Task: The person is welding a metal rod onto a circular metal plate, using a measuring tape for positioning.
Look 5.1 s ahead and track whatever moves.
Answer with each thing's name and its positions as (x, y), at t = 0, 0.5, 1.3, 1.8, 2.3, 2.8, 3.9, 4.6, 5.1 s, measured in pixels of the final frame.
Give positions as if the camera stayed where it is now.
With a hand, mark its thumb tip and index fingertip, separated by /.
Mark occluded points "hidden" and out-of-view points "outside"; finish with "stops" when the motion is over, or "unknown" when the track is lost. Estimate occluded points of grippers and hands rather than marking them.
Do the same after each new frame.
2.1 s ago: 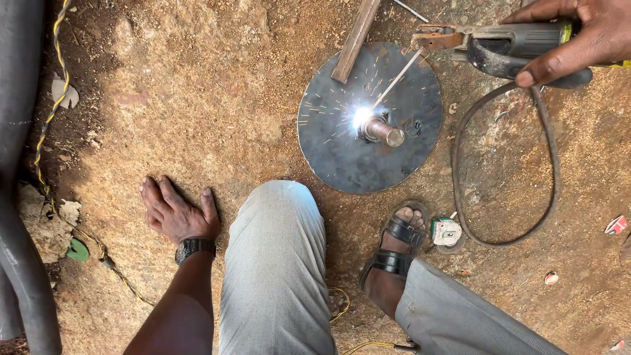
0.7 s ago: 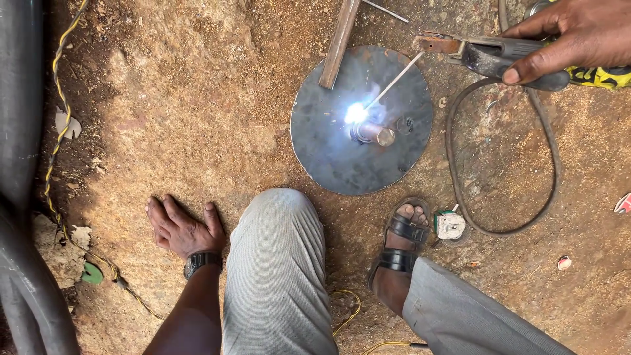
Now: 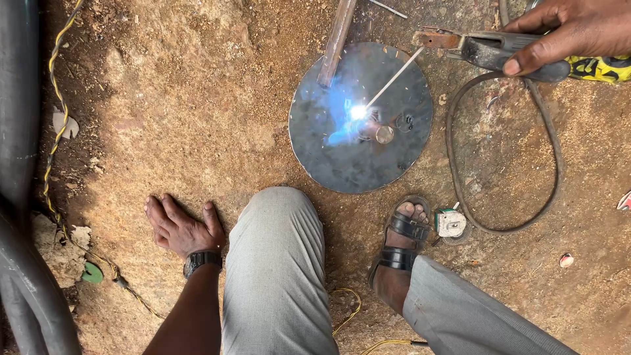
yellow-handled welding electrode holder: (523, 54) (520, 56) (520, 65) outside hidden hidden (523, 276) hidden hidden
left hand: (209, 201)/(161, 194) (208, 201)/(161, 194) (210, 205)/(162, 198) (190, 195)/(137, 190) (265, 156)/(248, 112) (365, 81)/(319, 81) (362, 79)/(333, 54) (314, 98)/(333, 81) (356, 122)/(359, 99)
right hand: (504, 76)/(505, 46) (502, 79)/(503, 48) (494, 88)/(498, 61) (591, 102)/(602, 63) unknown

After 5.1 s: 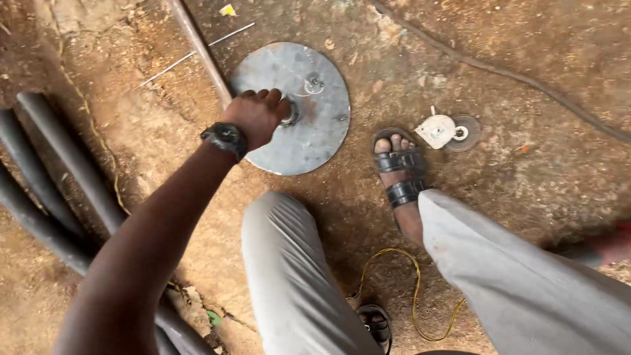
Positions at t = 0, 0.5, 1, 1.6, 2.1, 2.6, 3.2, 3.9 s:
yellow-handled welding electrode holder: hidden (595, 131) (586, 104) (542, 126) (527, 109) stops
round metal plate with welded rod: (290, 108) (290, 108) (290, 108) (290, 108) (290, 108) (290, 108) (290, 108) (272, 131)
long rusty square metal bar: (201, 51) (201, 51) (201, 51) (201, 51) (201, 51) (201, 51) (175, 66) (141, 17)
left hand: (282, 123)/(275, 107) (297, 110)/(279, 117) (307, 153)/(292, 133) (290, 168)/(296, 158) (309, 148)/(279, 140) (287, 135)/(271, 121) (239, 123)/(226, 107) (230, 105)/(220, 105)

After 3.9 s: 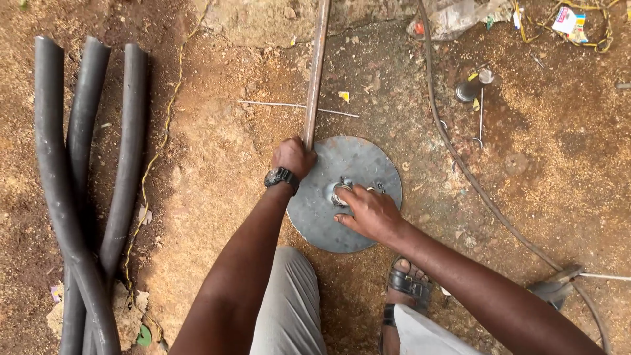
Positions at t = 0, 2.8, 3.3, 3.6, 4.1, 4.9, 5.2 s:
round metal plate with welded rod: (344, 194) outside stops
long rusty square metal bar: (317, 73) (287, 2) stops
right hand: (340, 220)/(341, 186) outside (517, 201)/(520, 186) (487, 166)/(493, 143) outside outside outside

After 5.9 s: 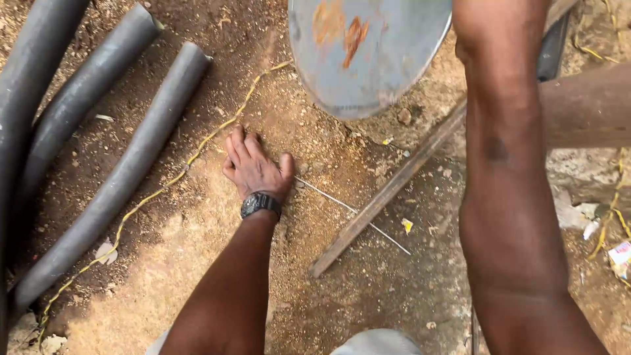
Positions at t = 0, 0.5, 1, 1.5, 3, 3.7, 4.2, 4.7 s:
rust-stained round metal plate: (367, 44) outside outside outside outside stops
long rusty square metal bar: (399, 178) (399, 178) (399, 178) (399, 178) (377, 239) (375, 332) (368, 332) (365, 332)
left hand: (283, 159)/(255, 139) (295, 172)/(270, 152) (266, 237)/(254, 204) (306, 352)/(306, 340) (308, 308)/(295, 291) outside/(320, 347) outside/(317, 341) (324, 347)/(315, 331)
right hand: outside/(473, 31) outside outside outside outside outside outside outside

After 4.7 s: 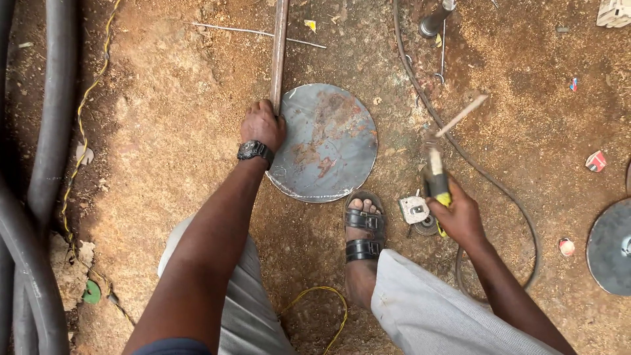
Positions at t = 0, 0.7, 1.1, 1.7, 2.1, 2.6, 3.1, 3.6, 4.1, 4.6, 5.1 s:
yellow-handled welding electrode holder: (438, 179) (388, 170) (477, 179) (511, 220) (507, 228) stops
short thick metal rod: (437, 18) (437, 18) (437, 18) (437, 18) (437, 18) (424, 40) (391, 99) (319, 144) stops
white and green tape measure: (414, 209) (414, 209) (414, 209) (414, 209) (414, 209) (414, 209) (414, 209) (415, 206) (416, 204) (400, 202) (377, 212)
long rusty square metal bar: (279, 55) (275, 46) (277, 79) stops
left hand: (281, 119)/(268, 111) (278, 121)/(269, 116) (273, 125)/(262, 114) (254, 126)/(214, 100) (255, 124)/(210, 103) (254, 135)/(211, 115) (254, 125)/(214, 103) (221, 138)/(222, 108) (308, 167)/(306, 141) (317, 163)/(311, 142) (299, 155)/(302, 136)
right hand: (430, 202)/(445, 175) (398, 197)/(405, 159) (461, 182)/(466, 166) (488, 224)/(529, 222) (470, 148)/(508, 126) (424, 39)/(434, 10) (390, 100)/(395, 88) (321, 153)/(316, 134) (406, 215)/(416, 184) (396, 214)/(402, 191) (377, 226)/(376, 206)

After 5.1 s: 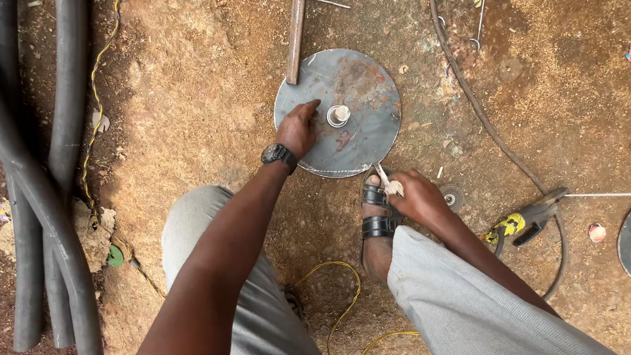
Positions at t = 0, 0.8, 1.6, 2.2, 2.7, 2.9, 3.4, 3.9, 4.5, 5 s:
white and green tape measure: (394, 187) (483, 117) (464, 112) (471, 113) (360, 154) (332, 162) (198, 118) (220, 114) (223, 116) (327, 204)
left hand: (314, 123)/(318, 102) (334, 137)/(332, 109) (337, 135)/(335, 106) (337, 137)/(334, 104) (385, 168)/(361, 124) (335, 163)/(330, 145) (219, 115)/(213, 115) (241, 114)/(235, 113) (244, 118)/(238, 115) (316, 180)/(313, 182)
right hand: (392, 201)/(392, 180) (449, 131)/(450, 124) (432, 129)/(434, 119) (439, 130)/(439, 120) (374, 144)/(375, 142) (343, 153)/(342, 152) (352, 141)/(364, 113) (331, 132)/(341, 106) (333, 133)/(343, 106) (316, 210)/(319, 174)

